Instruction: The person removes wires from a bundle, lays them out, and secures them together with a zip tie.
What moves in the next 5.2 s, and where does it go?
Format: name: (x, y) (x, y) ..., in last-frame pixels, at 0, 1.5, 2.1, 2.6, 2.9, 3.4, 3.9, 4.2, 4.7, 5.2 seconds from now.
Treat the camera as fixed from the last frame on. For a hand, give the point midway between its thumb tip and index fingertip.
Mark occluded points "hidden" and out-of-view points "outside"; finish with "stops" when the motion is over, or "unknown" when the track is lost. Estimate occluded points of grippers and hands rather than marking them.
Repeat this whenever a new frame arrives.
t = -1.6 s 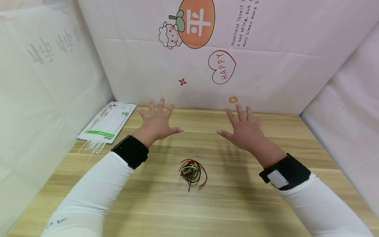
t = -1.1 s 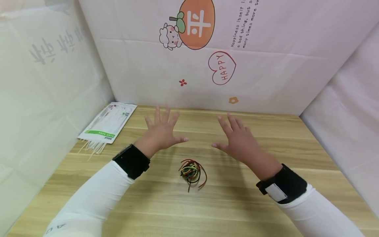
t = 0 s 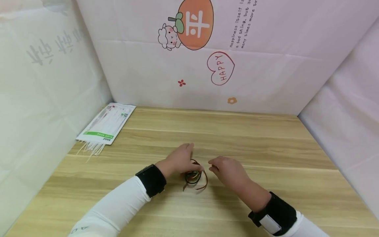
tangled bundle of colored wires: (192, 174) (194, 146) (191, 142) (187, 139) (187, 140) (184, 137) (180, 136) (178, 136) (173, 144) (172, 142)
long red wire: hidden (207, 144) (205, 140) (205, 135) (206, 133) (208, 130) (206, 127) (209, 127) stops
left hand: (202, 156) (206, 145) (200, 147) (196, 142) (191, 142) (190, 137) (183, 134) (186, 136) (184, 142) (183, 140)
right hand: (214, 167) (214, 147) (218, 141) (222, 134) (226, 130) (230, 126) (235, 123) (241, 123) stops

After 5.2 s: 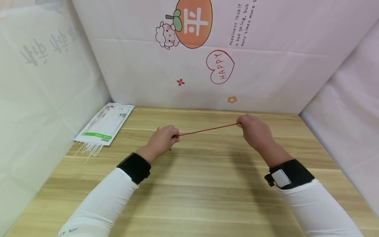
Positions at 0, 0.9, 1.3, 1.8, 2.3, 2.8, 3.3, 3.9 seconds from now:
tangled bundle of colored wires: (171, 143) (171, 140) (168, 136) (168, 138) (166, 140) (161, 142) (163, 141) (157, 141)
left hand: (182, 141) (179, 143) (176, 140) (178, 141) (175, 142) (169, 147) (171, 144) (166, 145)
right hand: (242, 125) (246, 125) (247, 125) (247, 125) (248, 125) (252, 125) (250, 128) (256, 127)

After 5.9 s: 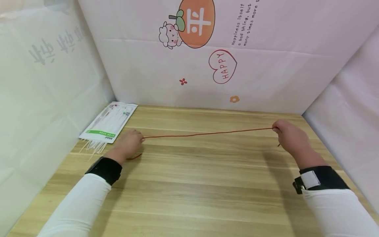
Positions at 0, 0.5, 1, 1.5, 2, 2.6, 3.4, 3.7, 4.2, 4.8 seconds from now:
long red wire: (208, 134) (208, 132) (213, 130) (214, 131) (214, 132) (216, 134) (212, 133) (209, 133) (211, 134) (214, 137)
short red wire: hidden (134, 163) (139, 158) (141, 166) stops
left hand: (146, 141) (145, 142) (149, 137) (148, 139) (144, 142) (139, 145) (136, 133) (137, 130) (140, 129) (143, 133)
right hand: (278, 129) (279, 128) (285, 128) (288, 128) (290, 125) (301, 124) (298, 139) (291, 141) stops

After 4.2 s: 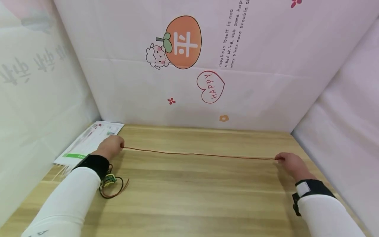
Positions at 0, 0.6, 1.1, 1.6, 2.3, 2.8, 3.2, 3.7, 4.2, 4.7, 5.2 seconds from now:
tangled bundle of colored wires: (111, 182) (111, 182) (111, 182) (111, 182) (117, 181) (121, 182) (128, 178) (159, 181) (186, 179) (180, 175) (179, 180)
short red wire: (118, 194) (118, 194) (118, 194) (118, 194) (119, 200) (118, 202) (121, 201) (151, 207) (176, 205) (194, 167) (194, 169)
left hand: (124, 149) (127, 153) (130, 155) (126, 145) (131, 171) (132, 179) (142, 170) (173, 174) (194, 174) (194, 167) (191, 173)
right hand: (281, 160) (281, 161) (279, 163) (275, 154) (254, 164) (239, 164) (225, 165) (202, 168) (192, 171) (200, 162) (206, 159)

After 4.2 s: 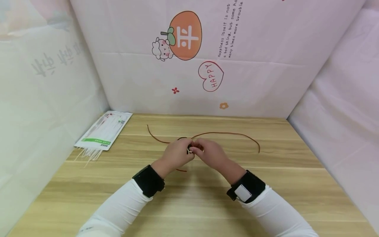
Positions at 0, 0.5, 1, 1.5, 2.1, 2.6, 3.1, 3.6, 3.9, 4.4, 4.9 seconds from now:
tangled bundle of colored wires: (189, 150) (184, 147) (183, 149) (179, 149) (168, 149) (149, 146) (134, 166) (129, 164) (129, 158) stops
short red wire: (181, 170) (195, 142) (196, 144) (197, 156) (186, 152) (175, 153) (166, 155) (163, 152) (166, 147) (182, 145) (200, 144)
left hand: (196, 153) (196, 147) (193, 152) (190, 153) (179, 149) (160, 152) (145, 157) (137, 154) (138, 148) (153, 145) (173, 146)
right hand: (195, 150) (202, 142) (206, 140) (208, 139) (201, 160) (199, 155) (191, 157) (194, 153) (199, 150) (217, 147) (235, 143)

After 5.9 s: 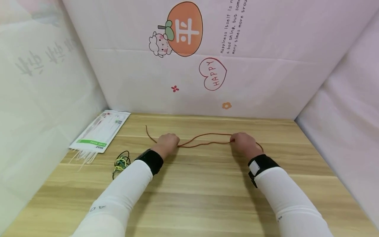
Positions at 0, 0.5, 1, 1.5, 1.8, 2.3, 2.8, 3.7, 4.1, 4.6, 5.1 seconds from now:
tangled bundle of colored wires: (122, 163) (122, 163) (122, 163) (122, 163) (120, 170) (123, 169) (137, 163) (175, 170) (175, 170) (177, 177) (175, 174)
left hand: (177, 145) (178, 140) (163, 137) (134, 151) (137, 162) (134, 162) (155, 155) (190, 155) (189, 156) (192, 166) (191, 161)
right hand: (234, 142) (231, 138) (230, 141) (224, 165) (222, 167) (217, 167) (210, 163) (194, 163) (194, 161) (192, 163) (194, 159)

